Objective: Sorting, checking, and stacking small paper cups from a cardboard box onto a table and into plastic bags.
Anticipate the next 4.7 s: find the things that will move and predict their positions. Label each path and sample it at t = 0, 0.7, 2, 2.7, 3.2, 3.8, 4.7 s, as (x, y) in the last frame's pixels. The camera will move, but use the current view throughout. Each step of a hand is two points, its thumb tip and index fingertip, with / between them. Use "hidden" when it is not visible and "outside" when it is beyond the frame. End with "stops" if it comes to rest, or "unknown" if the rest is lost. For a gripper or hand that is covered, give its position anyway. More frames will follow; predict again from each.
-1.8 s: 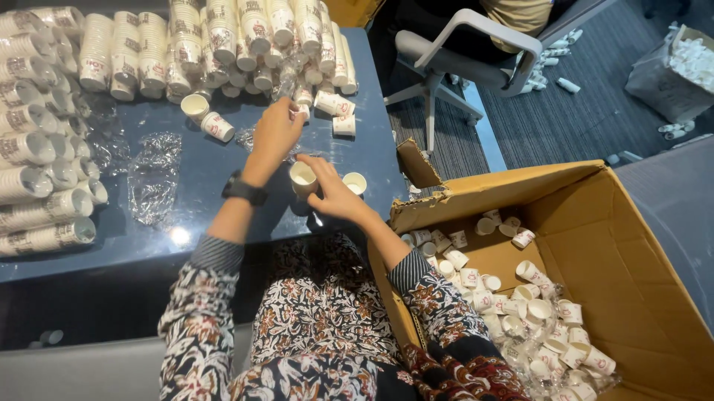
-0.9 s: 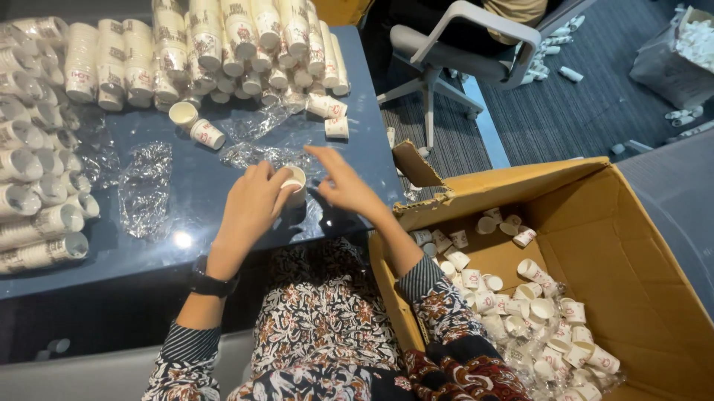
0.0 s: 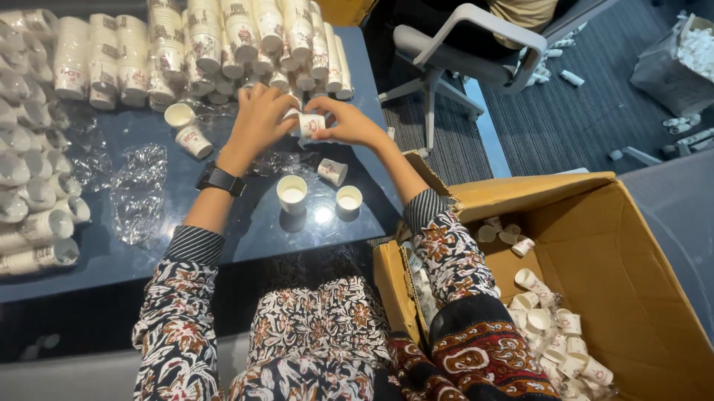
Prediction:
white printed paper cup: (312, 126) (300, 151) hidden hidden hidden hidden hidden
white printed paper cup: (292, 120) (202, 120) hidden hidden hidden hidden hidden
white printed paper cup: (331, 172) hidden (361, 128) (287, 149) (226, 175) (317, 135) hidden
white printed paper cup: (349, 200) (349, 200) (349, 200) hidden hidden (351, 174) (325, 142)
left hand: (295, 123)/(293, 108) (189, 116)/(203, 97) (348, 153)/(355, 113) (296, 165)/(282, 134) (239, 184)/(222, 161) (327, 149)/(313, 135) (326, 162)/(309, 141)
right hand: (314, 141)/(305, 112) (300, 169)/(298, 148) (355, 142)/(361, 113) (301, 142)/(299, 140) (314, 142)/(311, 134) (348, 168)/(348, 150) (338, 147)/(334, 139)

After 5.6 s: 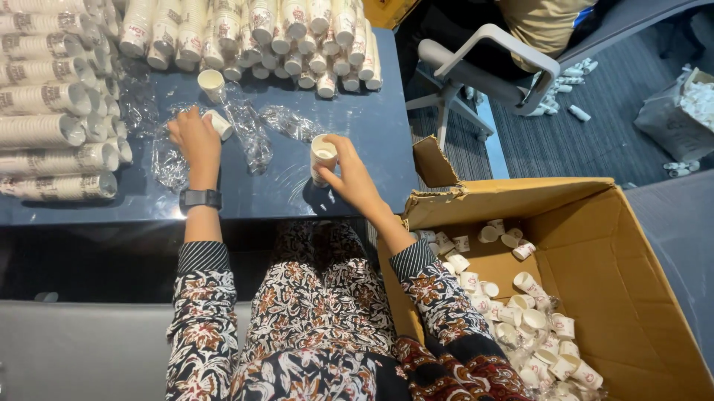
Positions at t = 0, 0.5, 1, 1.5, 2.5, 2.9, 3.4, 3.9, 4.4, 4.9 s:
tall stack of paper cups: (322, 163) (322, 163) (322, 163) (318, 152) (314, 181) (325, 160) (318, 167) (311, 158) (310, 170) (312, 155)
white printed paper cup: (218, 125) (312, 118) (332, 143) hidden hidden hidden hidden hidden hidden hidden
clear plastic sleeve: (248, 131) (248, 131) (248, 131) (253, 124) (305, 128) (262, 133) (247, 124) (270, 89) (251, 107) (268, 101)
left hand: (210, 116)/(199, 108) (304, 129)/(299, 125) (337, 165)/(334, 157) (244, 124)/(219, 112) (288, 135)/(293, 121) (237, 151)/(230, 127) (283, 146)/(262, 134) (284, 144)/(285, 141) (279, 144)/(286, 145) (299, 154)/(298, 149)
right hand: (318, 168)/(326, 140) (315, 169)/(339, 122) (328, 167)/(332, 123) (307, 172)/(319, 135) (310, 171)/(303, 155) (331, 157)/(330, 138) (326, 167)/(326, 142) (317, 163)/(322, 130) (319, 176)/(325, 117) (319, 156)/(318, 128)

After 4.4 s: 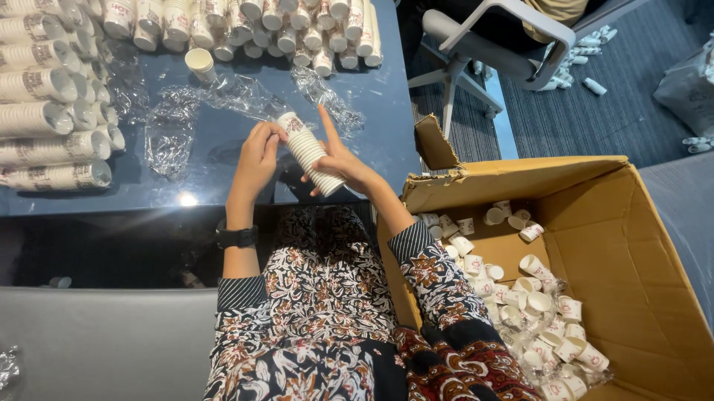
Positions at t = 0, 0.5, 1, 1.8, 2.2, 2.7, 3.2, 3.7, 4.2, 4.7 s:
tall stack of paper cups: (310, 153) (311, 141) (304, 144) (310, 145) (311, 145) (322, 136) (318, 128) (307, 110) (308, 124) (312, 128)
clear plastic sleeve: (245, 98) (263, 91) (256, 95) (279, 104) (293, 105) (312, 115) (320, 134) (307, 114) (310, 114) (312, 127)
left hand: (274, 135)/(282, 136) (296, 145)/(294, 140) (293, 148)/(294, 144) (293, 143)/(296, 140) (294, 148)/(296, 144) (322, 166)/(321, 162) (292, 117)/(291, 115) (274, 80)/(272, 66) (305, 79)/(311, 71) (335, 133)/(316, 91)
right hand: (316, 167)/(321, 107) (316, 147)/(314, 119) (313, 136)/(310, 129) (325, 137)/(326, 127) (332, 137)/(326, 137) (358, 127)/(352, 127) (343, 104)/(349, 89) (320, 92)/(313, 73) (334, 119)/(317, 120) (325, 97)/(307, 88)

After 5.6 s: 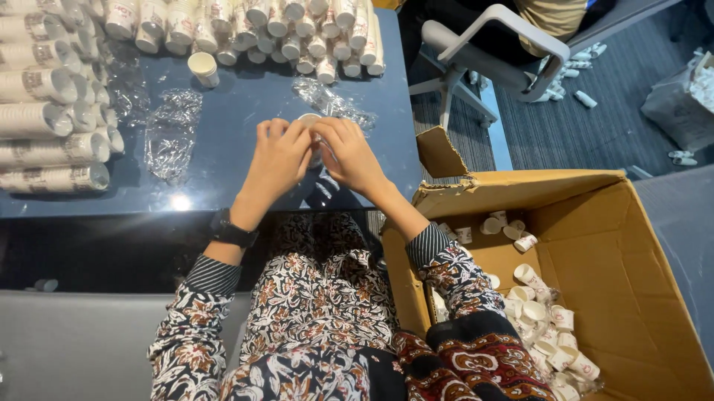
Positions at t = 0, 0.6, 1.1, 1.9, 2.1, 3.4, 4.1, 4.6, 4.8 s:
tall stack of paper cups: (312, 139) (313, 139) (115, 6) hidden hidden hidden hidden hidden hidden
clear plastic sleeve: (312, 139) (313, 142) (115, 6) hidden hidden hidden hidden hidden hidden
short stack of paper cups: hidden hidden hidden hidden hidden (476, 249) (471, 241) (442, 236) (432, 227)
white printed paper cup: hidden hidden hidden hidden hidden hidden (518, 247) (448, 232) hidden
left hand: (312, 145)/(308, 128) (323, 169)/(305, 132) (138, 19)/(98, 7) (192, 169)/(207, 153) (220, 203)/(237, 190) (471, 261)/(483, 237) (475, 258)/(475, 229) (454, 252)/(450, 210) (448, 239)/(438, 203)
right hand: (321, 153)/(310, 132) (316, 153)/(315, 137) (362, 202)/(351, 189) (491, 239)/(484, 227) (525, 253)/(518, 249) (502, 266)/(504, 252) (518, 259)/(529, 238) (445, 251)/(455, 232) (493, 244)/(488, 233)

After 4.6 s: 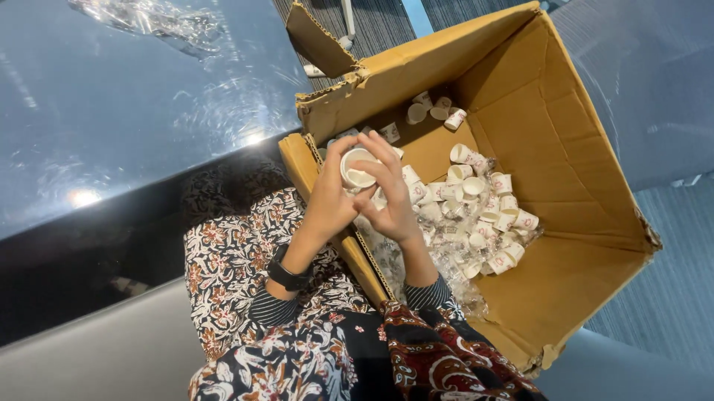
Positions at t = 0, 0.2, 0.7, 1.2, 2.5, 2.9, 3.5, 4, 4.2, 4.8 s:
short stack of paper cups: (357, 172) (342, 165) (349, 166) (358, 173) (351, 163) (359, 175) (354, 171) (347, 169) (358, 170) (372, 171)
white printed paper cup: hidden hidden (400, 169) (372, 169) hidden hidden hidden hidden hidden hidden
white printed paper cup: hidden hidden hidden hidden (397, 143) (366, 169) hidden hidden hidden hidden
white printed paper cup: hidden hidden hidden hidden hidden hidden hidden (415, 143) (363, 162) hidden
left hand: (377, 184)/(356, 137) (366, 172)/(340, 133) (371, 177)/(351, 139) (369, 188)/(369, 142) (365, 178)/(351, 134) (378, 190)/(368, 136) (374, 187)/(366, 151) (371, 187)/(350, 132) (369, 193)/(350, 127) (384, 190)/(377, 164)
right hand: (363, 190)/(367, 163) (424, 151)/(416, 139) (391, 169)/(394, 160) (373, 167)/(376, 158) (413, 130)/(405, 126) (372, 158)/(377, 156) (350, 165)/(356, 156) (396, 158)/(411, 133) (348, 176)/(371, 159) (407, 149)/(404, 147)

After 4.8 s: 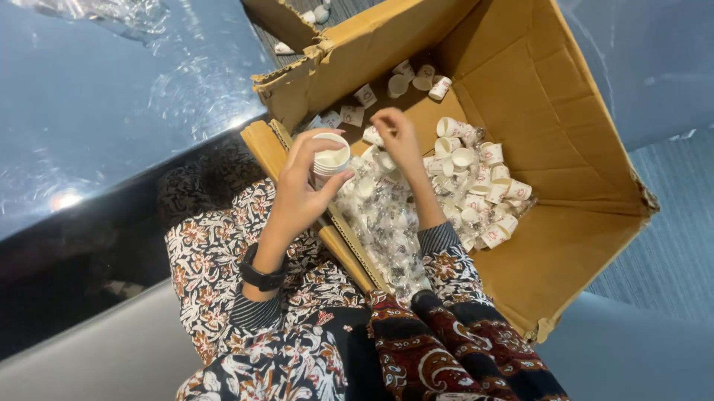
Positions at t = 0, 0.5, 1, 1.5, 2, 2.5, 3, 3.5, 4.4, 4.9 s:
few nested paper cups: hidden hidden hidden hidden hidden hidden hidden outside (44, 99) outside
short stack of paper cups: (329, 156) (333, 133) (335, 134) (325, 143) (326, 162) (320, 169) outside outside stops
white printed paper cup: hidden hidden (381, 181) (390, 138) (363, 134) hidden hidden hidden hidden hidden
left hand: (350, 173)/(338, 147) (352, 154)/(337, 126) (358, 146)/(346, 118) (362, 151)/(351, 121) (370, 164)/(349, 99) (365, 170)/(353, 111) (113, 115)/(63, 104) outside outside outside
right hand: (379, 123)/(375, 121) (378, 183)/(370, 179) (384, 180)/(383, 176) (408, 132)/(410, 122) (351, 127)/(352, 119) (367, 123)/(369, 119) (290, 136)/(283, 133) (197, 152)/(194, 150) (26, 137)/outside (12, 111)/outside

